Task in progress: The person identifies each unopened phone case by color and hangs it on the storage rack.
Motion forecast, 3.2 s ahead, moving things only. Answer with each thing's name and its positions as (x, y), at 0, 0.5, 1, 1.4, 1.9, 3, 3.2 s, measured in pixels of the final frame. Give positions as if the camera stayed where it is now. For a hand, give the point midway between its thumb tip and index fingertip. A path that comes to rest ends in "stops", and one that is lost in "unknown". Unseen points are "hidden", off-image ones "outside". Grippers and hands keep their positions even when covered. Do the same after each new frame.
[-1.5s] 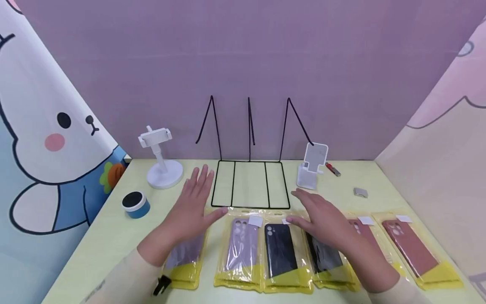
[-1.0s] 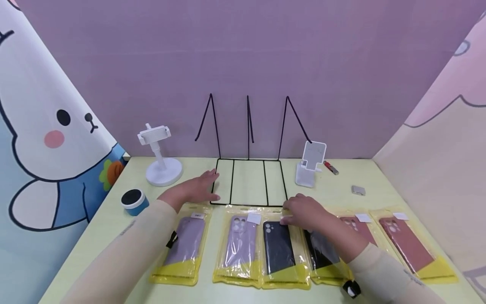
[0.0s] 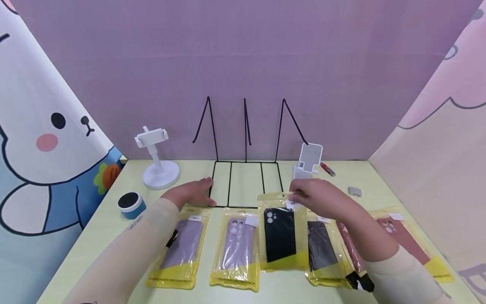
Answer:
black phone case in yellow pouch: (282, 233) (289, 194) (306, 175) (299, 170) (290, 157) (281, 140) (280, 136)
right hand: (290, 200) (298, 177) (318, 148) (312, 143) (308, 132) (299, 115) (298, 113)

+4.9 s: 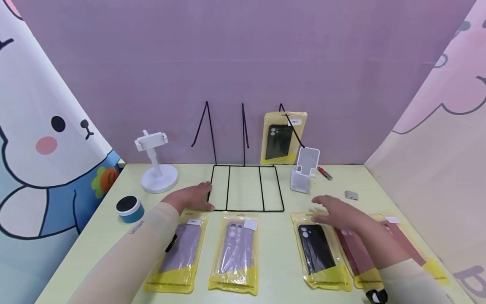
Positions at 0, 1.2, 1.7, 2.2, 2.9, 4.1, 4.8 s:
black phone case in yellow pouch: (318, 250) (309, 237) (304, 220) (303, 198) (298, 175) (283, 152) (283, 150)
right hand: (310, 209) (309, 207) (312, 196) (315, 175) (308, 147) (299, 128) (301, 125)

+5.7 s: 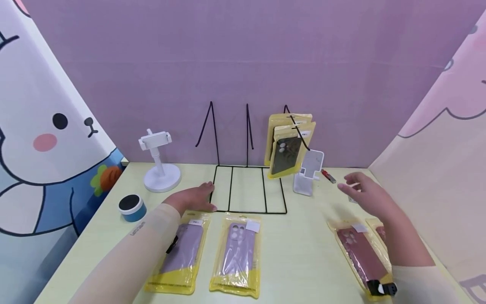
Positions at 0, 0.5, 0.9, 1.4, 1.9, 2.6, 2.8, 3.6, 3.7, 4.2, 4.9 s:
red phone case in yellow pouch: (364, 256) (364, 257) (364, 259) (360, 259) (349, 252) (324, 235) (306, 225) (267, 186) (265, 182) (263, 172) (249, 159)
right hand: (341, 183) (350, 220) (346, 224) (337, 224) (324, 213) (308, 207) (301, 199) (273, 159) (272, 154) (268, 147) (264, 139)

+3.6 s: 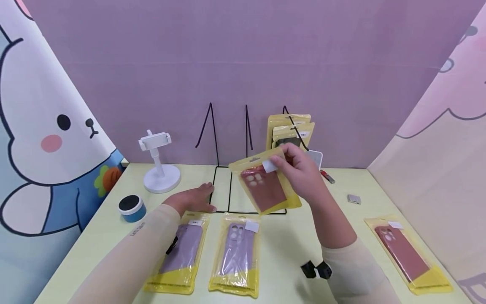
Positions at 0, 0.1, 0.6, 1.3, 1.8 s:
red phone case in yellow pouch: (265, 185) (263, 181) (262, 171) (248, 159) (242, 152)
right hand: (272, 159) (271, 154) (267, 147) (263, 139) (259, 130)

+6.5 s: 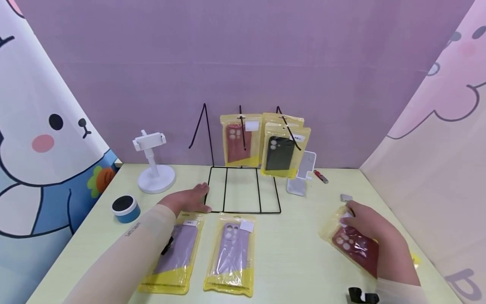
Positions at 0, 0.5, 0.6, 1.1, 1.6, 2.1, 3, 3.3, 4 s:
red phone case in yellow pouch: (361, 247) (317, 246) (310, 242) (277, 222) (254, 186) (250, 171) (242, 155) (242, 153) (244, 151)
right hand: (341, 219) (297, 223) (294, 222) (283, 200) (266, 161) (259, 146) (257, 135) (257, 131) (260, 145)

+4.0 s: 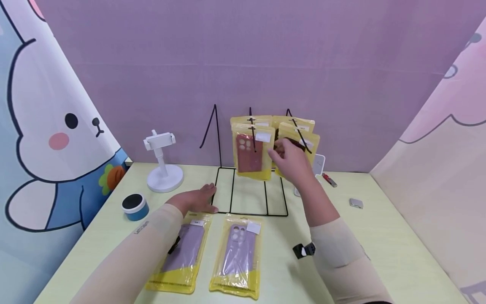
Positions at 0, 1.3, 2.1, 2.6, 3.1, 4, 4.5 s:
purple phone case in yellow pouch: (238, 254) (238, 254) (238, 254) (238, 254) (233, 257) (237, 255) (238, 228)
right hand: (269, 147) (282, 208) stops

